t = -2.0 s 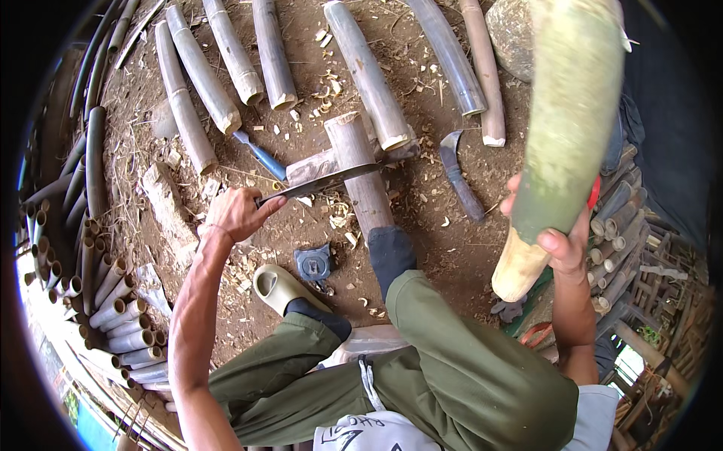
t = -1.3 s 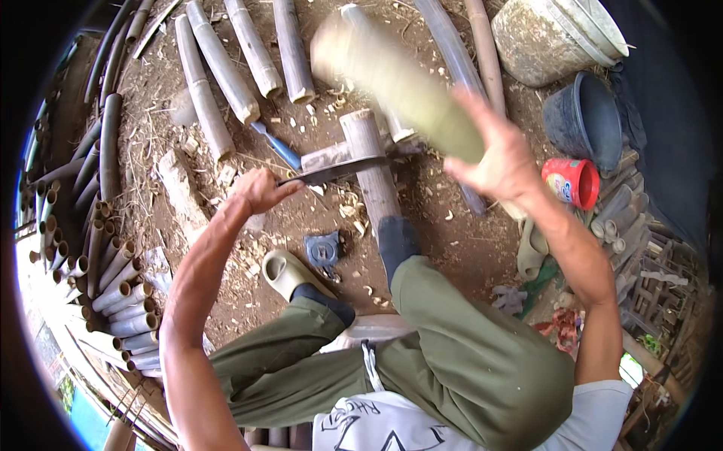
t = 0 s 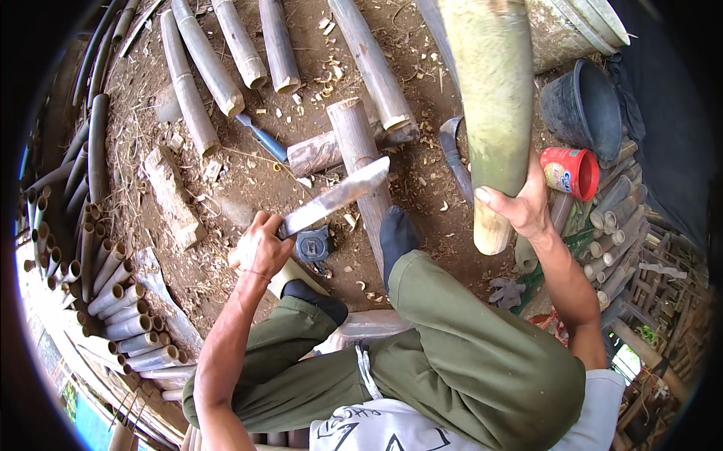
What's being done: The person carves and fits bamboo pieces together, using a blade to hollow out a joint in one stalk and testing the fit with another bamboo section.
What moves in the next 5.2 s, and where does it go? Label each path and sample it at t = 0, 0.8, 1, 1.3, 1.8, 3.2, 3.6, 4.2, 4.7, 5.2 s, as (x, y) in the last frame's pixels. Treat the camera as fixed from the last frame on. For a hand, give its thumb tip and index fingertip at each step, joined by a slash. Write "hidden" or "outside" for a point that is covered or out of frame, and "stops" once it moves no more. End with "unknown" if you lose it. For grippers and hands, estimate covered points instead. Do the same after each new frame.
wooden club mallet: (497, 113) (395, 160) (414, 237) (419, 299) (428, 214) (431, 206) (445, 236) (502, 126) (456, 98) (393, 164)
machete with wooden handle: (314, 211) (311, 224) (309, 218) (312, 215) (308, 217) (306, 199) (282, 216) (296, 162) (301, 160) (289, 174)
left hand: (293, 230)/(280, 225) (290, 240)/(281, 237) (285, 232)/(280, 227) (284, 232)/(279, 226) (279, 223)/(277, 220) (288, 217)/(276, 206) (288, 212)/(268, 211) (277, 173)/(249, 184) (283, 173)/(252, 185) (287, 182)/(261, 191)
right hand: (483, 191)/(493, 134) (448, 227)/(449, 159) (444, 207)/(418, 205) (436, 255)/(408, 257) (453, 228)/(419, 197) (475, 215)/(451, 171) (488, 270)/(489, 219) (504, 199)/(512, 127) (438, 168)/(464, 99) (430, 195)/(417, 133)

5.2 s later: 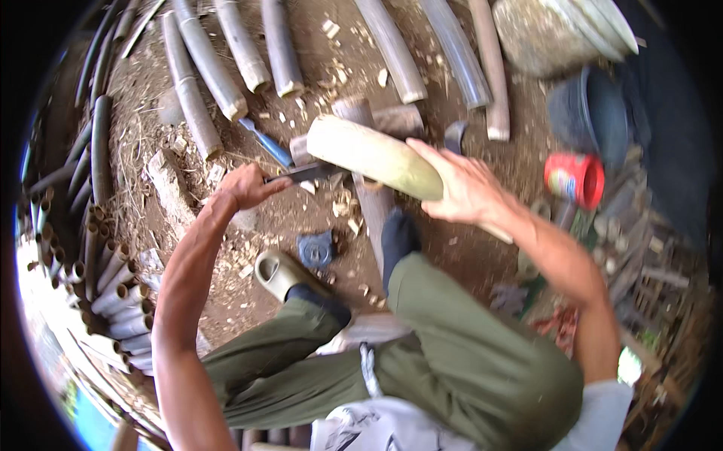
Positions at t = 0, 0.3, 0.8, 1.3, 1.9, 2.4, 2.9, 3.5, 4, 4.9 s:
wooden club mallet: (401, 169) (470, 87) (420, 199) (416, 230) (409, 173) (465, 273) (456, 272) stops
machete with wooden handle: (296, 176) (317, 220) (309, 203) (303, 187) (297, 176) (228, 148) (237, 137) stops
curved carving knife: (454, 141) (454, 141) (454, 141) (454, 141) (454, 141) (454, 141) (454, 141) (482, 189) (634, 194) (395, 40)
left hand: (293, 184)/(268, 192) (291, 231)/(281, 212) (287, 217)/(277, 211) (291, 199)/(273, 206) (294, 184)/(270, 194) (241, 172)/(226, 171) (282, 171)/(262, 161) (352, 193)/(333, 189) (382, 201)/(364, 193) (408, 194)/(447, 193)
right hand: (437, 202)/(425, 138) (465, 161)/(493, 78) (445, 192)/(413, 182) (460, 235)/(421, 194) (446, 207)/(443, 140) (498, 296)/(495, 265) (449, 280)/(444, 265) (459, 171)/(472, 156) (598, 223)/(588, 222) (446, 206)/(433, 184)

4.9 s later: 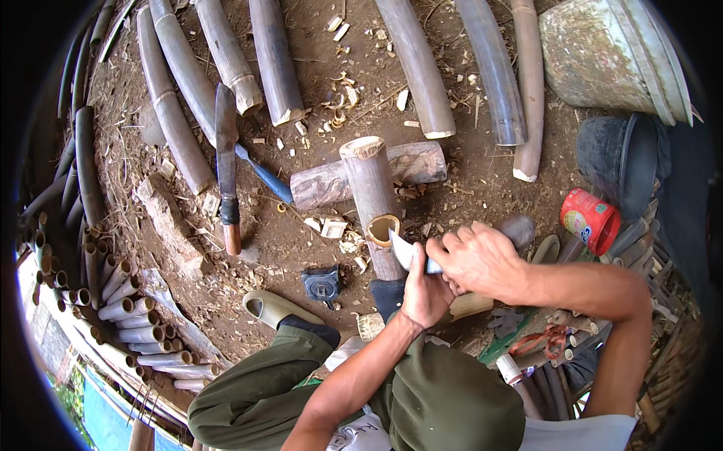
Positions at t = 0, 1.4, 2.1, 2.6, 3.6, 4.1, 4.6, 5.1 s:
curved carving knife: (452, 257) (425, 260) (396, 277) (376, 288) (405, 274) (370, 244) (399, 275) (417, 241)
left hand: (415, 247)/(456, 243) (431, 308)/(420, 274) (373, 248)/(370, 243) (354, 331)/(348, 303) (405, 316)/(387, 290) (338, 255)/(331, 252) (392, 333)/(363, 312) (407, 228)/(427, 230)
right hand: (454, 267)/(443, 244) (412, 264)/(426, 258) (398, 226)/(375, 224) (378, 273)/(366, 283) (393, 268)/(391, 281) (385, 231)/(363, 228) (392, 283)/(379, 264) (433, 253)/(426, 239)

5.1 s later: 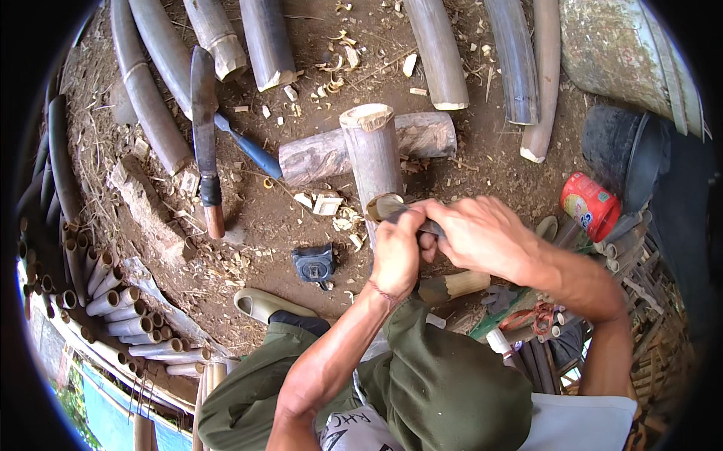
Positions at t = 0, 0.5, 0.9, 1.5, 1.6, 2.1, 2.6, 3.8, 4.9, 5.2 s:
curved carving knife: (429, 224) (441, 227) (436, 166) (390, 256) (385, 257) (444, 194) (420, 256) (342, 261) (366, 267) (369, 266)
left hand: (416, 208)/(437, 210) (428, 211)/(441, 225) (368, 209)/(400, 187) (388, 243)/(383, 258) (382, 240)/(374, 252) (380, 208)/(408, 219) (409, 315)/(394, 269) (311, 283)/(316, 261) (323, 288)/(325, 274) (338, 300)/(335, 279)
right hand: (444, 236)/(436, 220) (448, 238)/(439, 224) (419, 222)/(423, 219) (386, 269)/(391, 249) (377, 268)/(383, 245) (416, 228)/(416, 216) (404, 256)/(400, 260) (358, 251)/(345, 256) (379, 257)/(363, 257) (375, 254)/(362, 259)

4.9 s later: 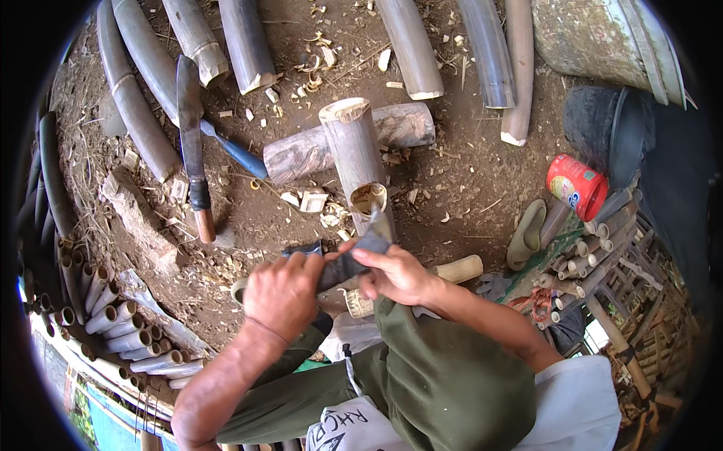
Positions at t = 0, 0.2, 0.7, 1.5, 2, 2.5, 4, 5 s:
curved carving knife: (350, 262) (354, 260) (347, 252) (376, 258) (416, 215) (402, 150) (408, 218) (332, 261)
left hand: (311, 287)/(312, 272) (328, 298)/(322, 277) (356, 282)/(348, 269) (378, 330)/(337, 302) (402, 198)/(416, 221) (341, 200)/(371, 179) (395, 198)/(412, 228) (291, 294)/(291, 270)
right hand: (362, 250)/(346, 252) (358, 247)/(347, 254) (342, 249)/(345, 249) (373, 272)/(352, 251) (422, 226)/(419, 204) (376, 209)/(383, 203) (419, 221)/(409, 201) (351, 244)/(329, 248)

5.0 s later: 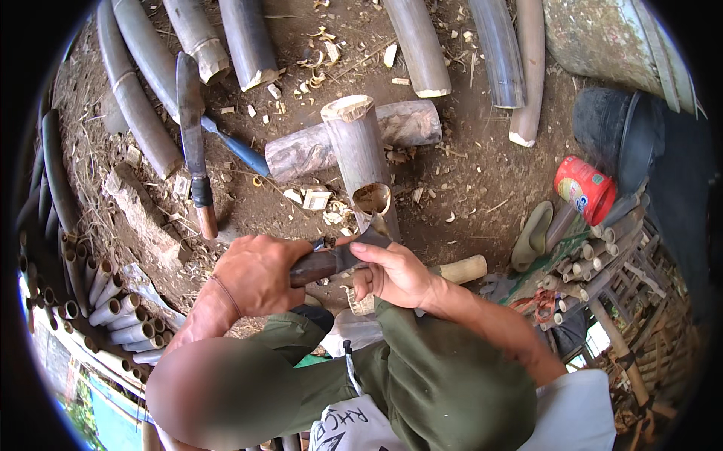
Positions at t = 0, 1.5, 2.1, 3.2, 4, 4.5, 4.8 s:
curved carving knife: (339, 258) (354, 217) (483, 181) (492, 326) stops
dark bamboo section: (246, 37) (246, 37) (242, 7) outside outside outside outside
left hand: (295, 290)/(296, 265) (326, 219)/(310, 220) (257, 65)/(271, 63) unknown
right hand: (359, 242)/(336, 245) (381, 204)/(358, 199) (475, 188)/(496, 174) (409, 283)/(442, 234) unknown

